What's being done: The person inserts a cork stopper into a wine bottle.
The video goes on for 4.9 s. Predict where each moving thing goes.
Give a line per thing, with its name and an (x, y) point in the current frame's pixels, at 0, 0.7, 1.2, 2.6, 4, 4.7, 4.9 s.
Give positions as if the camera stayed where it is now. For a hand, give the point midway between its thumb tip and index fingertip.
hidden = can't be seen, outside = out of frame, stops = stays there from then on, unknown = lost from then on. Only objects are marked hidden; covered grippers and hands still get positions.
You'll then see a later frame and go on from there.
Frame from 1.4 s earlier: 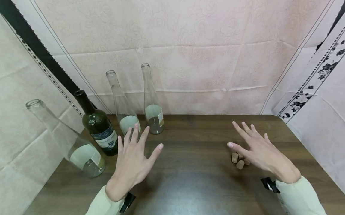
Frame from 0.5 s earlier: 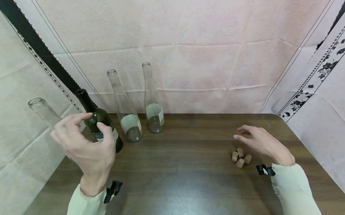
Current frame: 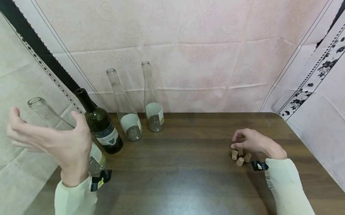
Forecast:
clear glass wine bottle: (62, 127) (78, 146) (78, 145) (109, 145) (164, 137) (190, 137) (195, 138)
tan cork stopper: (234, 155) (233, 155) (233, 155) (234, 138) (218, 112) (211, 104) (208, 100)
left hand: (46, 109) (59, 112) (65, 119) (104, 121) (168, 127) (196, 134) (202, 137)
right hand: (231, 145) (233, 154) (230, 154) (229, 135) (218, 107) (214, 101) (212, 98)

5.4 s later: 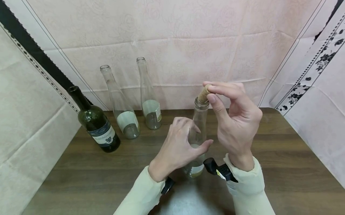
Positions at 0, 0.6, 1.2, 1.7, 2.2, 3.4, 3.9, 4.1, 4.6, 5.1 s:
clear glass wine bottle: (198, 137) (197, 138) (197, 138) (197, 138) (192, 138) (150, 141) (133, 142) (129, 141) (115, 138) (99, 141)
tan cork stopper: (204, 94) (201, 97) (201, 97) (201, 97) (194, 96) (137, 100) (114, 101) (106, 100) (88, 99) (62, 99)
left hand: (204, 139) (204, 141) (203, 141) (203, 140) (197, 139) (157, 142) (142, 140) (138, 139) (125, 137) (101, 130)
right hand: (207, 92) (200, 96) (199, 97) (200, 97) (205, 96) (226, 118) (233, 124) (233, 128) (234, 140) (235, 147)

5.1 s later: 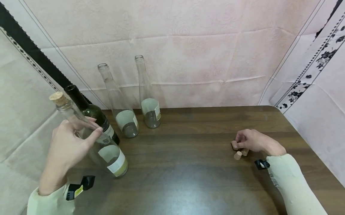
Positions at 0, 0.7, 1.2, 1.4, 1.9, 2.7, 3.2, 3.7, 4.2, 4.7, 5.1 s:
clear glass wine bottle: (97, 141) (71, 144) (60, 143) (59, 143) (53, 141) stops
dark green wine bottle: (97, 118) (97, 118) (97, 118) (97, 118) (97, 118) (97, 118) (92, 122) (94, 122) (98, 126) (101, 129) (107, 132)
tan cork stopper: (59, 99) (22, 101) (6, 99) (5, 99) stops
tan cork stopper: (234, 145) (235, 144) (235, 143) (235, 143) (235, 143) (234, 143) (234, 143) (234, 143) (234, 140) (231, 133) (228, 128)
left hand: (99, 130) (70, 125) (57, 124) (55, 124) (20, 110) (79, 98) (90, 102) (93, 106) (97, 111) (101, 115) (106, 117)
right hand: (234, 146) (232, 143) (232, 143) (232, 143) (232, 142) (231, 143) (232, 143) (232, 143) (231, 139) (227, 133) (224, 129)

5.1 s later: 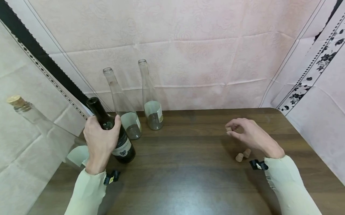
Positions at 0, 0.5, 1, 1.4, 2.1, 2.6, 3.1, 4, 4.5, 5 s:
dark green wine bottle: (113, 132) (119, 134) (126, 135) (132, 136) (144, 138) (153, 139) (163, 139) (185, 140) (192, 141) (192, 142)
tan cork stopper: (229, 130) (223, 126) (221, 122) (221, 119) (219, 113) (215, 110) (214, 106) (202, 105) (195, 104) (193, 105)
left hand: (110, 119) (117, 119) (124, 122) (132, 124) (147, 126) (158, 128) (169, 130) (191, 133) (198, 133) (199, 134)
right hand: (226, 131) (220, 127) (219, 123) (218, 120) (216, 114) (213, 110) (212, 106) (201, 103) (193, 104) (190, 107)

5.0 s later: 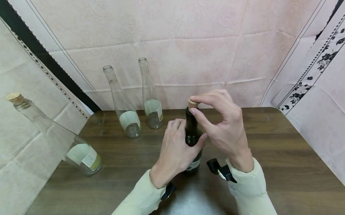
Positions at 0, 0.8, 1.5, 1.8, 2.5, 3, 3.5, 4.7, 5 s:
dark green wine bottle: (192, 140) (192, 140) (189, 140) (186, 140) (175, 140) (164, 141) (154, 140) (132, 133) (127, 131)
tan cork stopper: (193, 104) (193, 106) (189, 106) (184, 106) (170, 106) (156, 106) (143, 105) (114, 98) (108, 96)
left hand: (199, 132) (199, 133) (196, 133) (192, 133) (180, 133) (170, 132) (160, 130) (134, 122) (128, 120)
right hand: (190, 105) (190, 107) (198, 105) (206, 108) (223, 119) (231, 127) (235, 142) (234, 157) (232, 153)

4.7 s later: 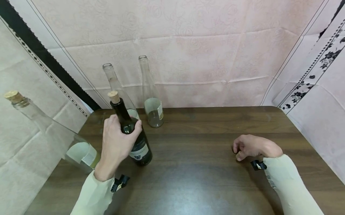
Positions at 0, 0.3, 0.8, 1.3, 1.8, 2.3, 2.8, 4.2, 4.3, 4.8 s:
dark green wine bottle: (132, 133) (127, 131) (120, 128) (112, 124) (107, 121) (101, 120) stops
tan cork stopper: (114, 97) (108, 95) (98, 92) (90, 88) (80, 85) (77, 85) stops
tan cork stopper: (238, 156) (237, 153) (236, 146) (234, 146) (234, 145) (233, 145) (232, 144) (232, 141) stops
left hand: (134, 121) (129, 119) (119, 116) (109, 112) (99, 108) (94, 103) (111, 94) (123, 92) (123, 93) (125, 97)
right hand: (235, 157) (232, 153) (233, 148) (233, 147) (231, 145) (231, 145) (230, 145) (230, 141) (230, 141) (228, 138)

